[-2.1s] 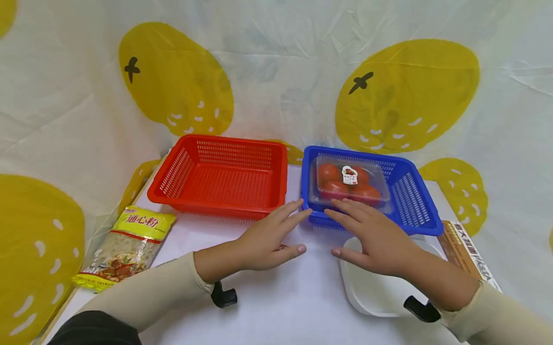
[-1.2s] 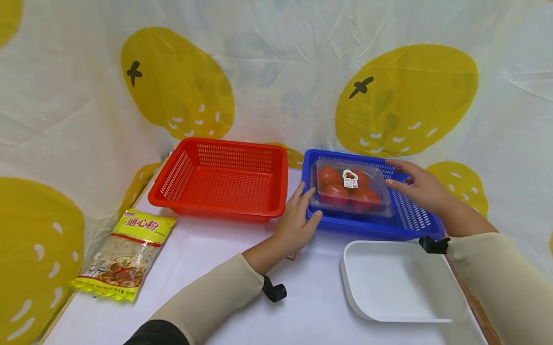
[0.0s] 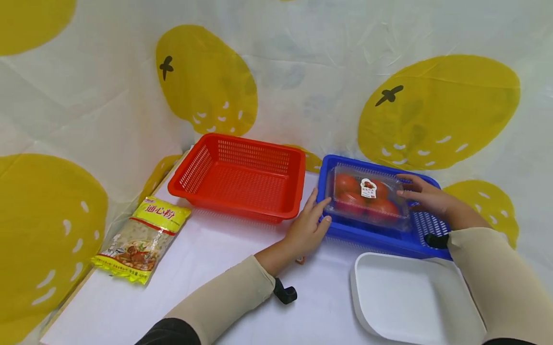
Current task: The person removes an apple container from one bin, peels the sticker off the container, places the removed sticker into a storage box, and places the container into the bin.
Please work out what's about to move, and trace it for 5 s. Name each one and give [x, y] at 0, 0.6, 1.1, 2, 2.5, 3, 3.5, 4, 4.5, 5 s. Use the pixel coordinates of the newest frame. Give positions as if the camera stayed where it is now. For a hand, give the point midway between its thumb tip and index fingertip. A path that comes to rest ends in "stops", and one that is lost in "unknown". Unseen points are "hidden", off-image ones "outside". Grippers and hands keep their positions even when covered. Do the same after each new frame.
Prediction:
clear plastic container of red fruit: [368, 196] [368, 197] [369, 196] [394, 184] [407, 189] [360, 212] [293, 240] [232, 249] [219, 259] [220, 261]
white sticker with red fruit picture: [368, 189] [368, 188] [368, 187] [397, 174] [412, 176] [364, 202] [295, 228] [233, 239] [221, 252] [221, 252]
left hand: [336, 207] [338, 208] [339, 210] [338, 209] [340, 210] [310, 193] [263, 201] [201, 219] [198, 229] [199, 230]
right hand: [404, 184] [399, 186] [403, 182] [438, 171] [456, 173] [411, 192] [345, 213] [281, 227] [266, 240] [264, 226]

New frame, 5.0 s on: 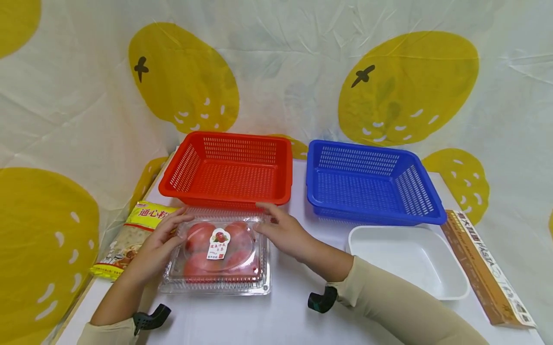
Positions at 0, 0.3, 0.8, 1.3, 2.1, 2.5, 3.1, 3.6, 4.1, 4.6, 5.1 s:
white sticker with red fruit picture: [219, 244] [219, 244] [218, 245] [217, 247] [217, 248] [234, 252] [380, 252] [375, 267] [375, 272] stops
left hand: [195, 227] [195, 228] [195, 228] [196, 230] [196, 230] [196, 230] [196, 229] [196, 229] [196, 230] [195, 226] [173, 196]
right hand: [257, 216] [240, 221] [223, 230] [220, 238] [221, 236] [242, 234] [386, 238] [383, 255] [380, 260] [388, 260] [354, 233]

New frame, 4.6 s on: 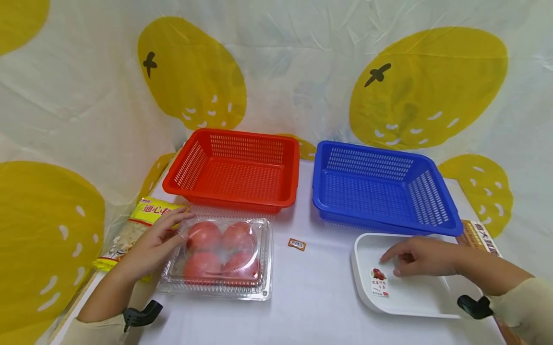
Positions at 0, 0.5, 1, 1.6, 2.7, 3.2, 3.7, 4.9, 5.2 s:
clear plastic container of red fruit: [219, 255] [219, 255] [219, 255] [219, 255] [225, 257] [245, 236] [239, 171] [223, 157] [223, 157]
left hand: [196, 225] [174, 194] [168, 174] [180, 173] stops
right hand: [396, 271] [360, 241] [297, 233] [265, 229] [270, 231] [296, 207] [289, 145] [256, 134] [255, 132]

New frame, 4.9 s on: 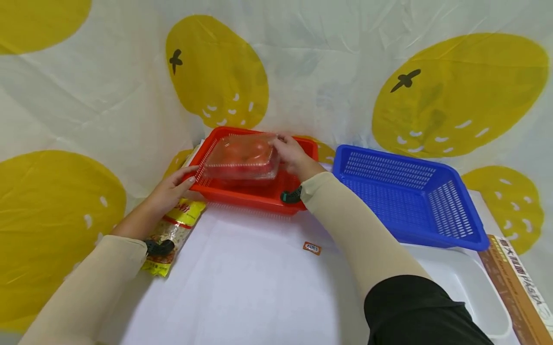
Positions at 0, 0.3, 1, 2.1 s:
right hand: [276, 135] [276, 133] [275, 131] [296, 142]

